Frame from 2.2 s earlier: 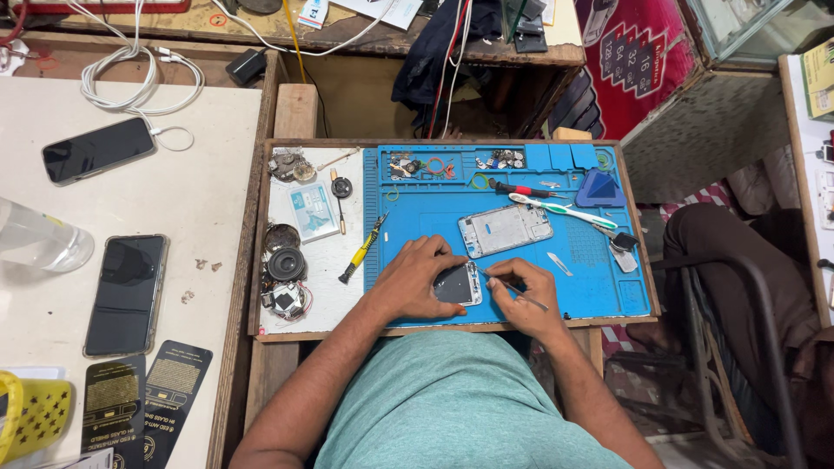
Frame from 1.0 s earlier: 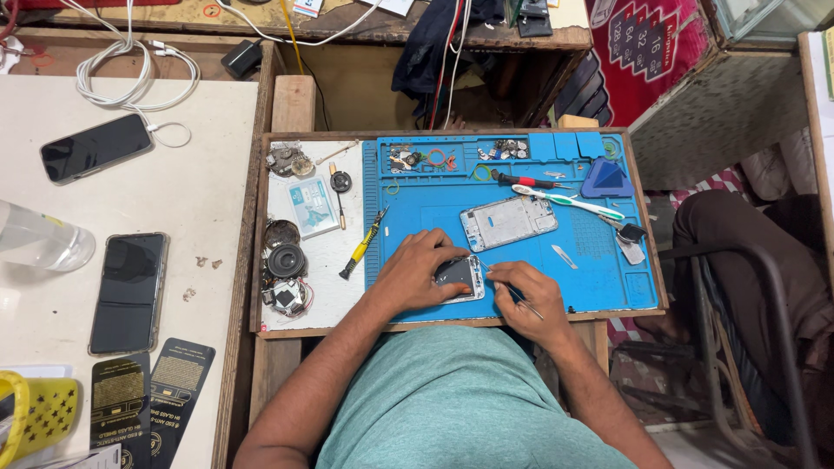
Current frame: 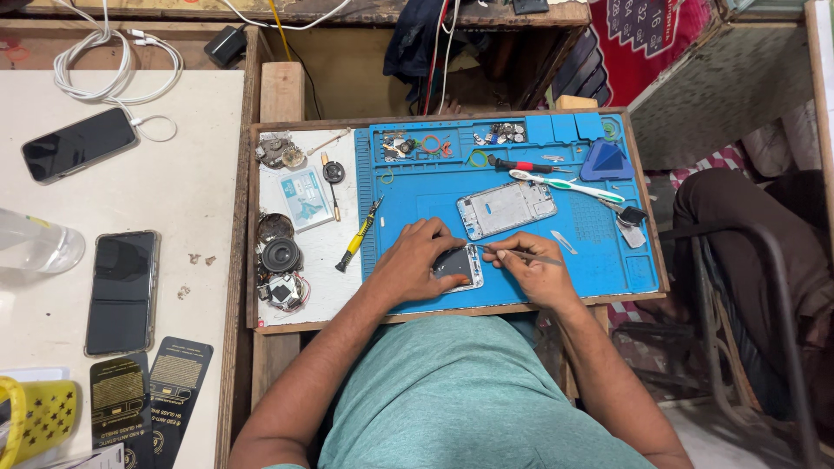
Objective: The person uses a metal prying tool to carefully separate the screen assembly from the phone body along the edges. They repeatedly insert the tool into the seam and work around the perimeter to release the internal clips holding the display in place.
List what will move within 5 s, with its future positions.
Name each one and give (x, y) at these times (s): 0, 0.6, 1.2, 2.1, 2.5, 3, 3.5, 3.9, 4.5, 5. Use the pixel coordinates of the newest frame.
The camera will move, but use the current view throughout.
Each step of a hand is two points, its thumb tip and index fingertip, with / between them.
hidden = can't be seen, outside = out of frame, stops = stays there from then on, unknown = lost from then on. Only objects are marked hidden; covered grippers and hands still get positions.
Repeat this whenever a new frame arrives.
thin metal prying tool: (526, 255) (521, 263) (517, 265) (520, 274) (519, 274) (519, 275) (520, 278) (519, 280) (509, 286) (515, 284)
left hand: (463, 285)/(461, 244) (464, 285)/(461, 244) (465, 287)/(461, 246) (465, 285)/(463, 245) (466, 286)/(462, 244) (466, 286)/(462, 244) (466, 286)/(462, 246) (466, 287)/(462, 245) (464, 285)/(463, 245) (450, 253)/(464, 245)
right hand: (500, 249)/(490, 247) (496, 258)/(488, 251) (495, 262)/(485, 255) (495, 266)/(489, 256) (494, 266)/(488, 257) (496, 267)/(488, 258) (498, 269)/(490, 259) (497, 270)/(489, 259) (491, 273)/(484, 266) (491, 271)/(488, 258)

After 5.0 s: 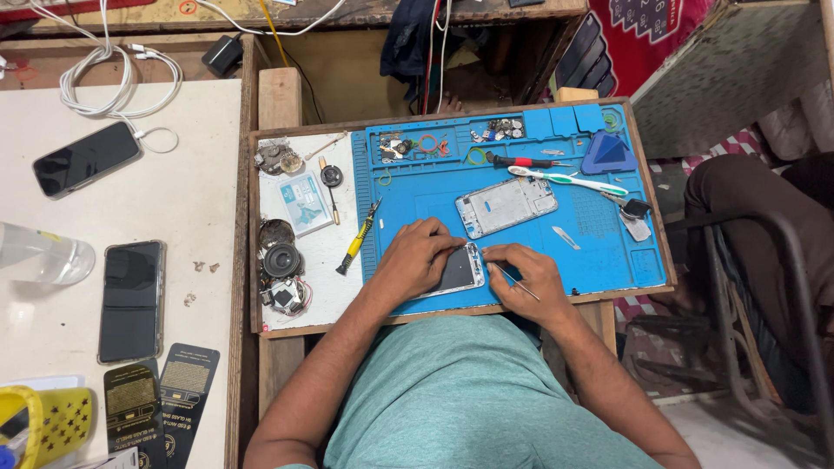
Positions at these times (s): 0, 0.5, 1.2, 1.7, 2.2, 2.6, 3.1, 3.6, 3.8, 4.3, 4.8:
thin metal prying tool: (515, 281) (509, 291) (499, 289) (512, 282) (503, 291) (504, 291) (500, 296) (501, 304) (500, 305) (497, 297) (503, 289)
right hand: (490, 269)/(486, 256) (487, 275)/(485, 266) (482, 272)/(482, 267) (489, 269)/(487, 261) (486, 276)/(483, 267) (489, 276)/(484, 267) (486, 282)/(484, 273) (487, 288)/(490, 282) (483, 284)/(488, 279) stops

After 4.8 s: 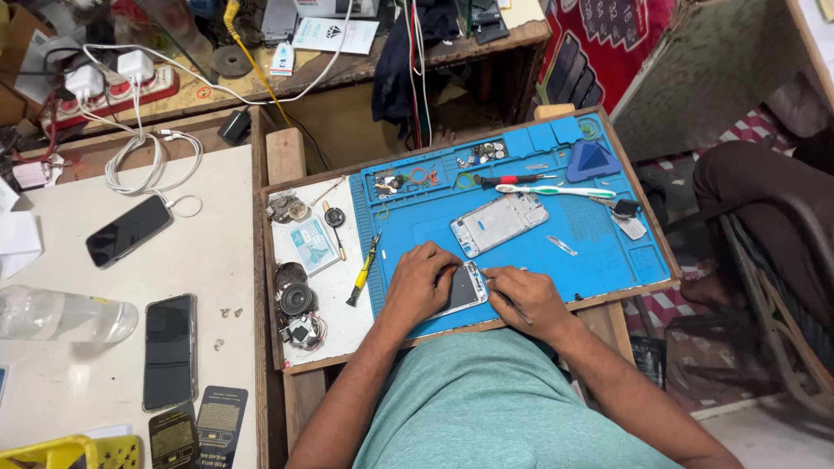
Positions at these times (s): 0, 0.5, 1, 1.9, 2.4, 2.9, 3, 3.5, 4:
thin metal prying tool: (508, 300) (507, 300) (500, 303) (507, 287) (506, 289) (509, 291) (512, 291) (518, 286) (526, 275)
right hand: (489, 291)/(492, 288) (489, 291)/(494, 287) (485, 288)/(490, 286) (489, 279)/(488, 274) (487, 280)/(487, 273) (487, 279)/(488, 272) (487, 279)/(487, 272) (494, 277)/(492, 269) (499, 269)/(498, 262)

